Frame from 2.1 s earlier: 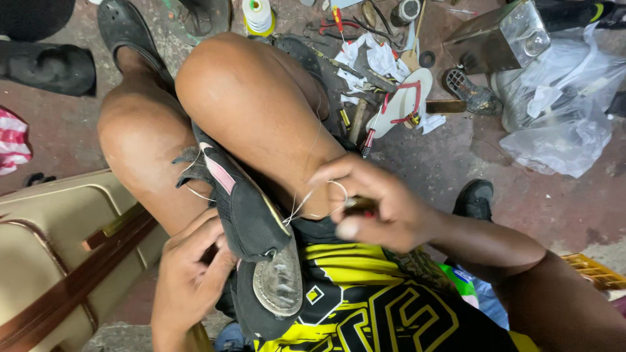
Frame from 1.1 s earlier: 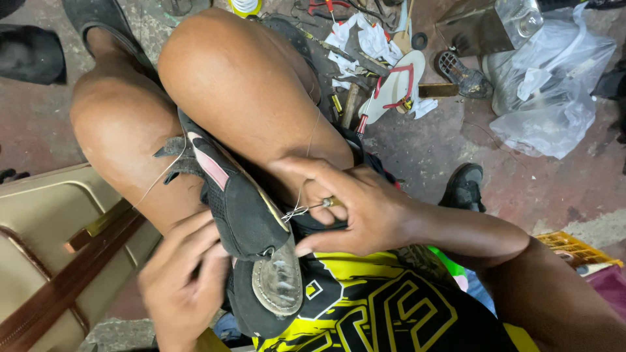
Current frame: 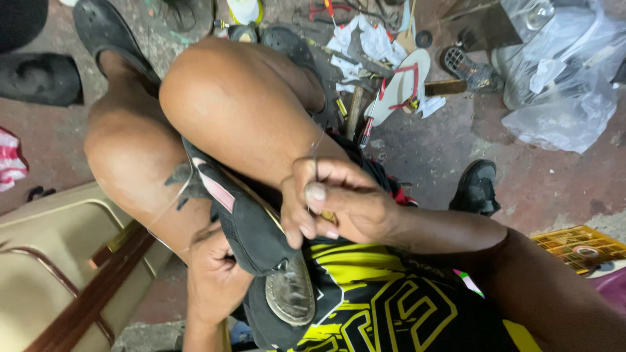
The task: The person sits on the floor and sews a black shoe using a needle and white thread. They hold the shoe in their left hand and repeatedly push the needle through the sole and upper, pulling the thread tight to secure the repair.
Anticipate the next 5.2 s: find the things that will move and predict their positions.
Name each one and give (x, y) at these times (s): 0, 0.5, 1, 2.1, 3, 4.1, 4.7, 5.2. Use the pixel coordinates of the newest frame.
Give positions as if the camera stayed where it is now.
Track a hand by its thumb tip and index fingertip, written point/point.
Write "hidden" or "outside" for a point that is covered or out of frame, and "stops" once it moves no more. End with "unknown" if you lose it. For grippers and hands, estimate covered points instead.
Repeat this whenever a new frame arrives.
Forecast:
black shoe with pink stripe: (240, 213) (248, 210) (211, 222) (197, 236) (221, 226) (224, 221) (235, 212) (260, 202)
wooden-handled sewing awl: (325, 211) (293, 166) (283, 227) hidden hidden (296, 249) (317, 234) (341, 226)
white thread: (315, 156) (309, 147) (289, 163) (229, 258) (266, 241) (148, 212) (148, 212) (237, 272)
left hand: (269, 244)/(261, 243) (263, 244)/(240, 252) (206, 281)/(212, 232) (173, 315)/(186, 264) (242, 262)/(229, 248) (214, 271)/(207, 263) (196, 277)/(176, 263) (230, 278)/(217, 261)
right hand: (312, 191)/(319, 208) (281, 176)/(299, 193) (253, 235)/(243, 230) (253, 287)/(218, 288) (301, 272)/(264, 262) (307, 267)/(286, 240) (349, 172)/(332, 148) (328, 241)/(317, 231)

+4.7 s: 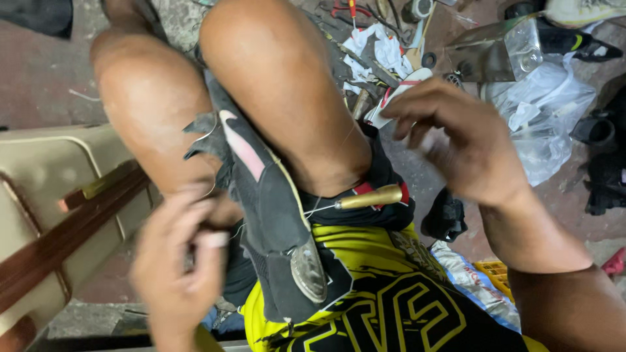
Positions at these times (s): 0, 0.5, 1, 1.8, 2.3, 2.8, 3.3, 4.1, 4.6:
black shoe with pink stripe: (262, 171) (290, 166) (299, 156) (260, 176) (260, 172) (268, 174) (268, 167) (314, 152) (314, 152)
wooden-handled sewing awl: (357, 200) (386, 194) (392, 182) (331, 212) (332, 208) (353, 190) (371, 175) (373, 195) hidden
white thread: (210, 186) (270, 224) (264, 228) (262, 259) (223, 178) (224, 179) (337, 192) (336, 212) (346, 228)
left hand: (205, 231)/(191, 210) (249, 236)/(239, 216) (235, 249)/(231, 227) (246, 223)/(257, 217) (271, 223)/(273, 217) (280, 231)/(268, 228) (262, 225)/(264, 216) (315, 223)/(313, 203) (342, 262)/(323, 199)
right hand: (406, 141)/(391, 117) (371, 207)/(358, 197) (377, 192)/(366, 185) (347, 217)/(337, 208) (349, 222)/(344, 202) (348, 219)/(355, 199) (357, 200)/(385, 172) (367, 243)/(346, 202) (378, 237)/(377, 228)

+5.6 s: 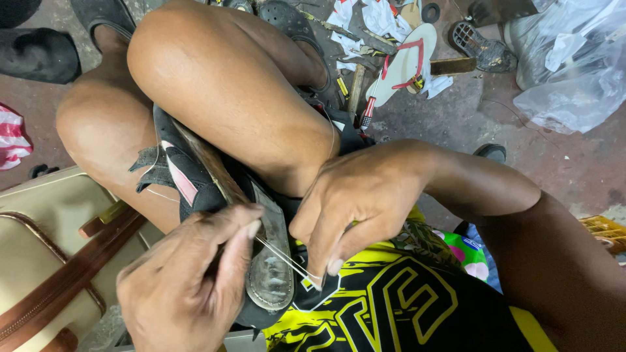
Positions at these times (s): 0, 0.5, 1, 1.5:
white thread: (286, 258) (261, 218) (284, 205) (278, 193)
left hand: (245, 228)/(240, 217) (198, 253)/(190, 237) (259, 229)/(245, 181) (254, 196)/(248, 190)
right hand: (334, 265)/(319, 272) (322, 210)/(322, 226) (318, 211)/(321, 239) (313, 203)/(319, 229)

